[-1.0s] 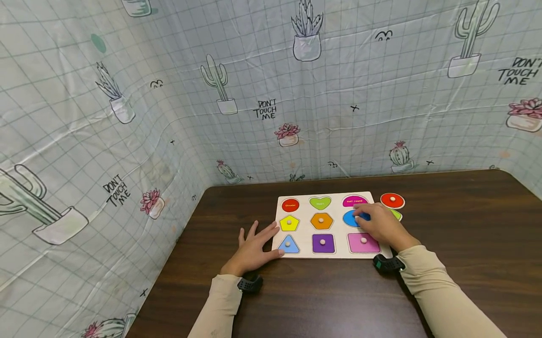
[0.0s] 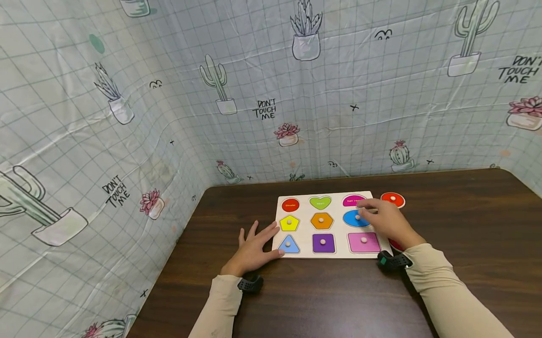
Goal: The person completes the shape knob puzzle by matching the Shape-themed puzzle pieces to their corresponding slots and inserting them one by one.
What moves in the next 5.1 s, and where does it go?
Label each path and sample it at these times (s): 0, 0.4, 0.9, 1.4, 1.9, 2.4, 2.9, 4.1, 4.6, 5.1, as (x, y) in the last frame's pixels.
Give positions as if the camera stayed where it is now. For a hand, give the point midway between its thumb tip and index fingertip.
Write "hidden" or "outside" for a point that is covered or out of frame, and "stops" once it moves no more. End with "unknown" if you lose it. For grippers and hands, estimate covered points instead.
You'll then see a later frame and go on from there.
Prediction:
right hand: (358, 208) (375, 199) (392, 199) (401, 197) (396, 194) (393, 196) (392, 198) (395, 199) (397, 198) (399, 196)

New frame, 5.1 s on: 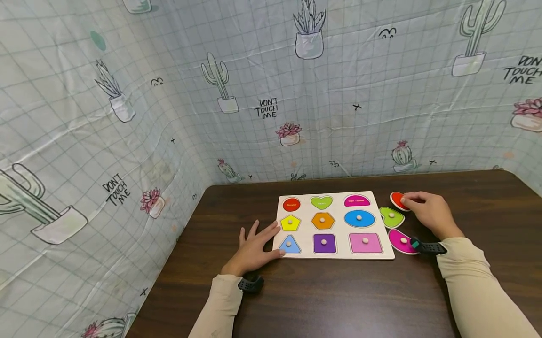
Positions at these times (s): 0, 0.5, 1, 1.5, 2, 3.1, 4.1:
red circle puzzle piece: (400, 201) (406, 194) (406, 193) (403, 192) (397, 191) (374, 195) (348, 198)
right hand: (401, 197) (406, 192) (407, 190) (405, 190) (400, 189) (377, 192) (349, 196)

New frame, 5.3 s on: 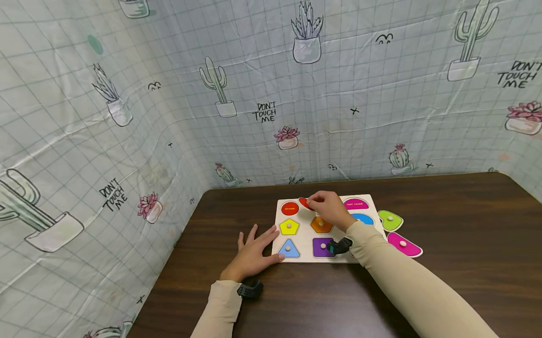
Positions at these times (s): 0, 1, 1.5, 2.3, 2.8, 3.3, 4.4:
red circle puzzle piece: (307, 204) (293, 205) (291, 206) stops
right hand: (310, 201) (296, 203) (294, 204) stops

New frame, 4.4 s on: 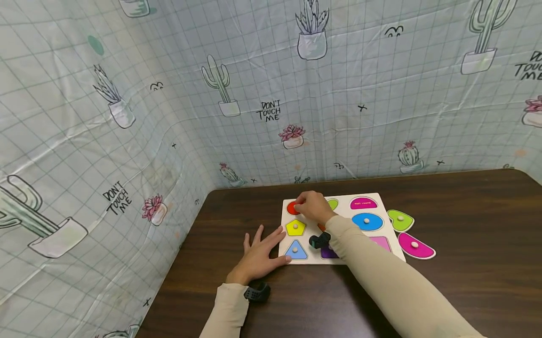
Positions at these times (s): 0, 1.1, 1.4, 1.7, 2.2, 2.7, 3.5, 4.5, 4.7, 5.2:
right hand: (298, 205) (307, 204) (314, 208) (322, 210) (349, 207) (384, 204) (404, 204) (399, 216) stops

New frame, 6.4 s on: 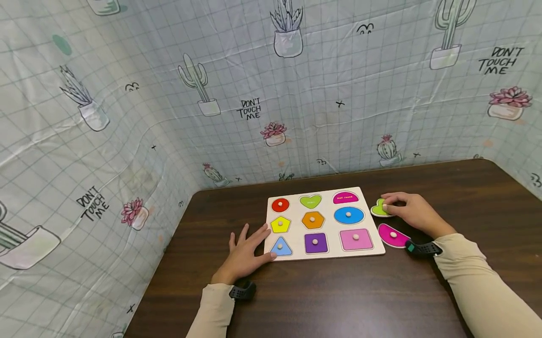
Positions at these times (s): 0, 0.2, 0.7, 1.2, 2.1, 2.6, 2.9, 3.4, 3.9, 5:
green heart puzzle piece: (382, 207) (382, 207) (382, 206) (382, 206) (382, 205) (381, 200) (381, 192) (370, 187) (359, 189) (333, 196)
right hand: (382, 206) (382, 205) (382, 204) (383, 202) (384, 200) (383, 196) (384, 188) (374, 182) (363, 184) (337, 192)

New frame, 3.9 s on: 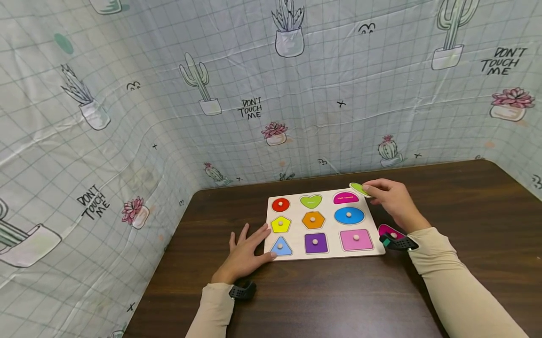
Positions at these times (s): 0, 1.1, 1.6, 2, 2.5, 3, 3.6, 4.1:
green heart puzzle piece: (360, 190) (334, 196) (325, 193) (316, 195) (311, 195) (310, 197) stops
right hand: (364, 185) (338, 192) (330, 192) (320, 191) (314, 191) (312, 194) stops

